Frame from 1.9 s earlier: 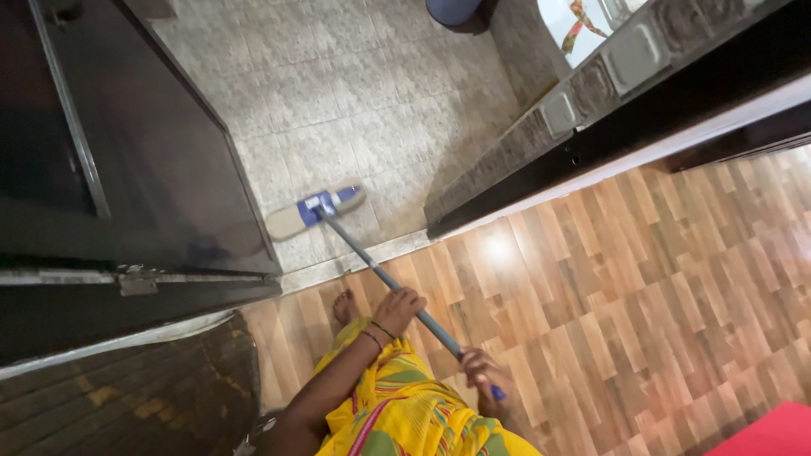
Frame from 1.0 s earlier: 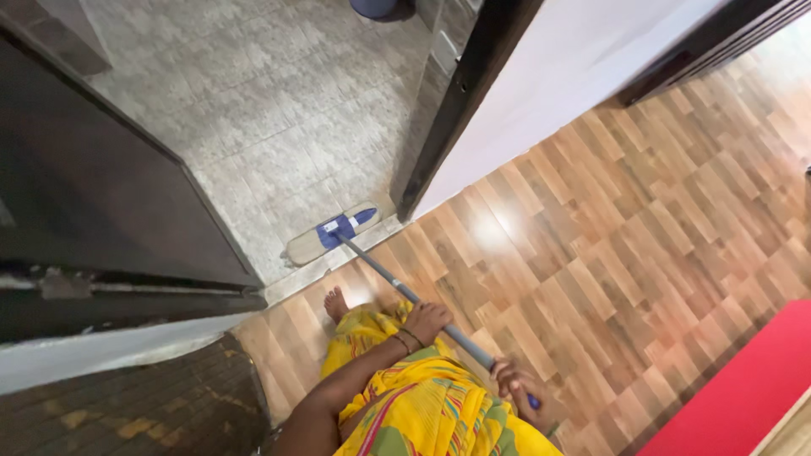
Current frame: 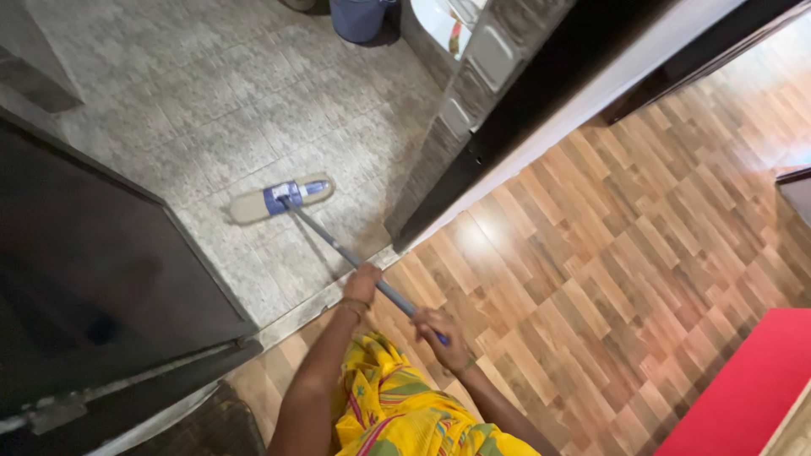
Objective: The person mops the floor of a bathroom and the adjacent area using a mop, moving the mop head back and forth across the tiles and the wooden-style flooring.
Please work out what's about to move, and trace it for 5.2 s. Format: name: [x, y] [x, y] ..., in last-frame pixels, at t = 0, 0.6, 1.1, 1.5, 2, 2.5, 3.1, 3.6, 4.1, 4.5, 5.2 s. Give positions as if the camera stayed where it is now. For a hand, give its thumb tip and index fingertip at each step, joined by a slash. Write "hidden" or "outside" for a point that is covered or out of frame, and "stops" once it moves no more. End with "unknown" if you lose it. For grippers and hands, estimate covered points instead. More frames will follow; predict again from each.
flat mop with grey handle: [336, 246] [392, 303] [317, 212] [365, 276] [377, 289] [312, 191] [356, 255] [309, 162] [359, 213] [347, 176] [351, 198]
left hand: [377, 276]/[383, 272] [439, 341]/[443, 341] [354, 239]/[360, 239] [405, 311]/[412, 311] [414, 324]/[419, 325] [351, 227]/[354, 229] [405, 309]/[412, 306] [343, 198]/[348, 197] [399, 266]/[405, 264] [388, 218]/[390, 217] [388, 247]/[394, 243]
right hand: [422, 327]/[421, 339] [509, 399]/[500, 411] [396, 268]/[394, 283] [456, 372]/[450, 384] [471, 386]/[465, 395] [374, 270]/[375, 281] [449, 367]/[443, 373] [360, 240]/[361, 244] [422, 323]/[424, 323] [408, 265]/[408, 272] [410, 293]/[410, 298]

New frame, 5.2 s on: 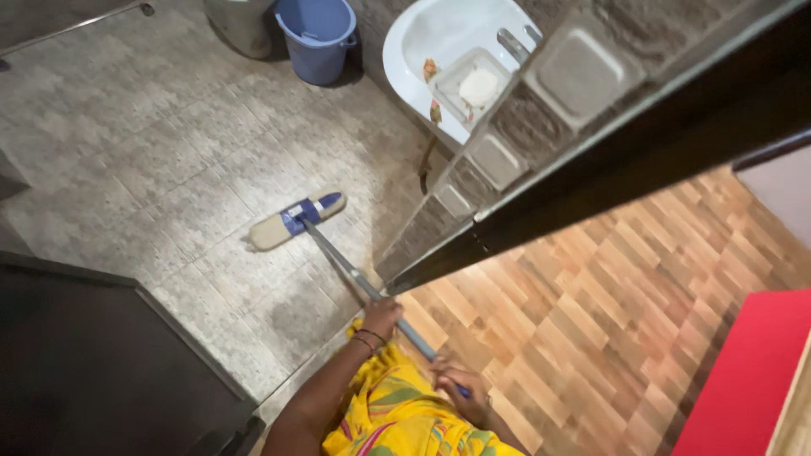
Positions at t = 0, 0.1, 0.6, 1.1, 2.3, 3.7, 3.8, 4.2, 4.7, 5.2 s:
flat mop with grey handle: [355, 274] [369, 288] [372, 272] [307, 233] [272, 277] [264, 306] [278, 314] [376, 355] [287, 305] [331, 319]
left hand: [397, 314]/[402, 310] [412, 331]/[417, 331] [414, 312]/[419, 313] [338, 268]/[348, 259] [318, 302]/[324, 294] [311, 325]/[320, 320] [324, 329]/[333, 323] [441, 388]/[443, 381] [342, 329]/[343, 329] [386, 346]/[394, 335]
right hand: [438, 379]/[438, 383] [466, 399]/[462, 408] [473, 364]/[468, 375] [372, 302]/[371, 306] [364, 351]/[365, 353] [363, 377]/[368, 381] [382, 382]/[385, 386] [536, 443]/[530, 455] [392, 388]/[394, 393] [448, 397]/[448, 401]

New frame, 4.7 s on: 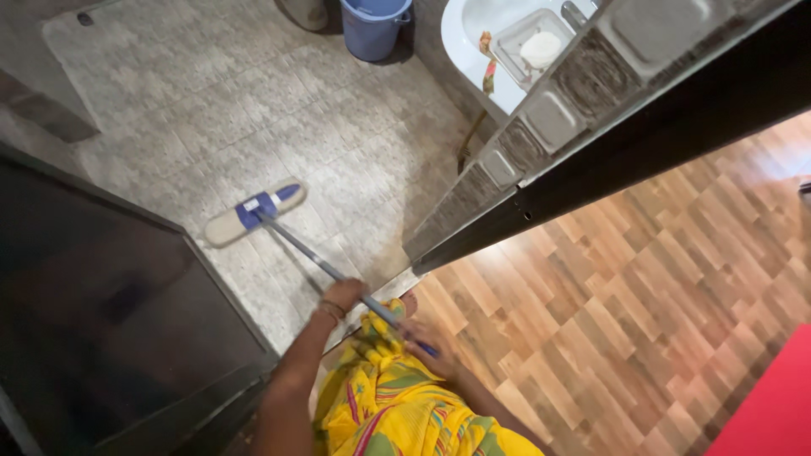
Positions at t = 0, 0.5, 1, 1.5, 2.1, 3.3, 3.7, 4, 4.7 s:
flat mop with grey handle: [317, 260] [355, 277] [395, 297] [318, 224] [411, 301] [411, 289] [383, 211] [349, 160] [428, 248]
left hand: [365, 290]/[366, 290] [405, 312]/[414, 302] [437, 351]/[446, 343] [346, 249]/[354, 247] [454, 353]/[462, 349] [458, 350]/[463, 348] [435, 243]/[437, 245] [374, 200]/[384, 179] [443, 313]/[450, 301]
right hand: [406, 347]/[408, 352] [458, 360]/[459, 364] [504, 399]/[505, 410] [378, 285]/[378, 290] [515, 423]/[512, 434] [502, 437]/[497, 425] [450, 309]/[450, 308] [384, 250]/[387, 247] [451, 375]/[453, 373]

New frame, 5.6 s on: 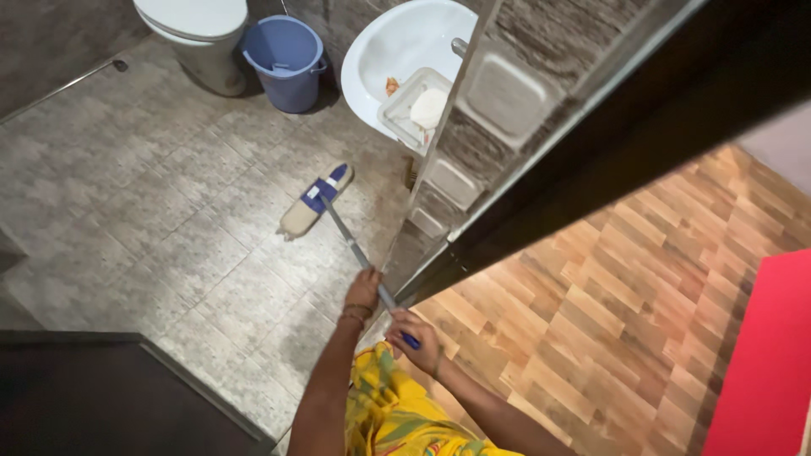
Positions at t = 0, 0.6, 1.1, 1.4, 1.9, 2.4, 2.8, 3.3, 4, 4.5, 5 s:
flat mop with grey handle: [351, 242] [381, 353] [307, 278] [312, 306] [399, 371] [290, 323] [285, 339] [390, 389] [247, 339] [377, 395] [380, 404]
left hand: [378, 282]/[387, 262] [436, 397]/[437, 385] [351, 309]/[357, 298] [345, 324]/[352, 313] [450, 396]/[451, 390] [336, 339]/[339, 330] [329, 351]/[336, 342] [456, 407]/[457, 397] [301, 344]/[302, 333] [453, 416]/[452, 402] [456, 429]/[451, 420]
right hand: [389, 339]/[390, 334] outside [382, 361]/[381, 353] [384, 378]/[381, 372] outside [399, 386]/[401, 385] [387, 414]/[390, 414] outside [351, 396]/[353, 394] outside outside

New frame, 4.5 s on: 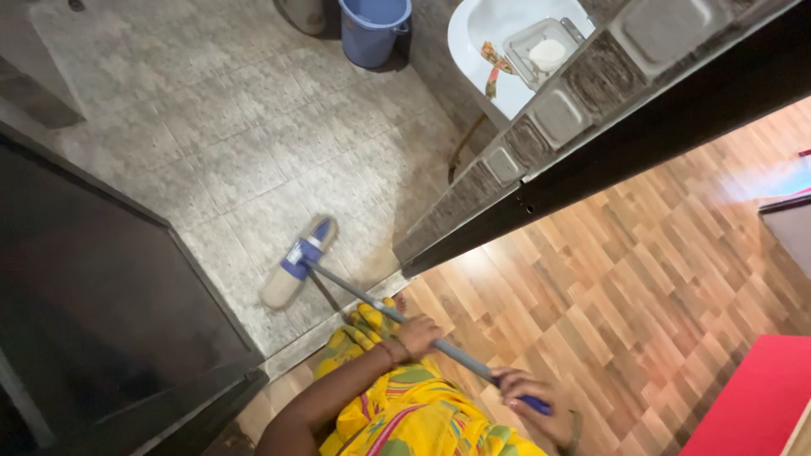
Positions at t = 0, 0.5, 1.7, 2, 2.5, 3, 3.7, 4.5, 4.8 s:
flat mop with grey handle: [378, 305] [378, 314] [392, 310] [350, 247] [317, 214] [398, 293] [318, 177] [401, 277] [380, 216]
left hand: [437, 351]/[439, 338] [438, 359]/[436, 351] [444, 364]/[444, 361] [390, 290]/[393, 287] [346, 248]/[353, 238] [429, 347]/[433, 341] [351, 230]/[357, 208] [435, 342]/[442, 339] [418, 264]/[420, 263]
right hand: [511, 405]/[509, 404] [511, 412]/[509, 414] [507, 434]/[503, 431] [437, 335]/[439, 336] [380, 299]/[384, 298] [492, 422]/[489, 419] [366, 265]/[366, 262] [480, 422]/[473, 411] [429, 328]/[431, 327]

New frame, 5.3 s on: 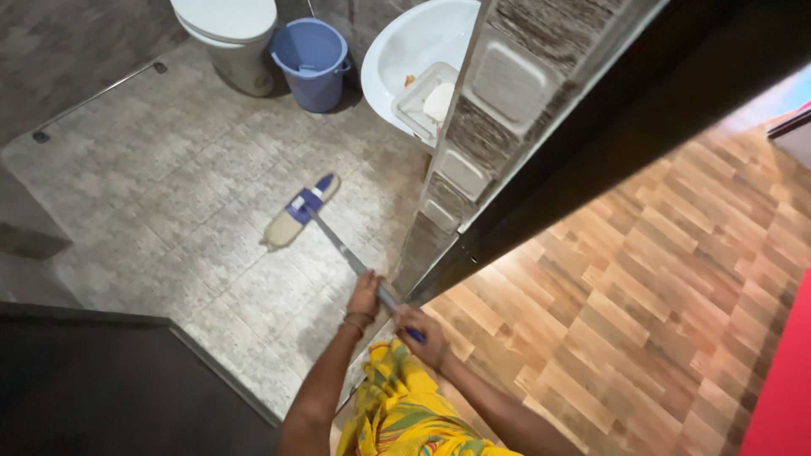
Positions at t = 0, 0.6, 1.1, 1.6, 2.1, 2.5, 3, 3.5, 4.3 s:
flat mop with grey handle: [347, 253] [384, 296] [367, 214] [385, 275] [399, 310] [340, 211] [376, 297] [404, 335] [341, 300]
left hand: [378, 291]/[388, 269] [413, 339]/[418, 335] [398, 250]/[404, 241] [413, 331]/[422, 313] [445, 368]/[450, 363] [370, 250]/[377, 240] [424, 345]/[428, 331] [454, 368]/[465, 362] [384, 326]/[391, 316]
right hand: [397, 332]/[398, 330] [437, 412]/[427, 412] [399, 314]/[396, 309] [438, 388]/[436, 384] [472, 446]/[475, 445] [380, 303]/[384, 298] [460, 406]/[465, 403] [534, 445]/[541, 449] [437, 388]/[443, 387]

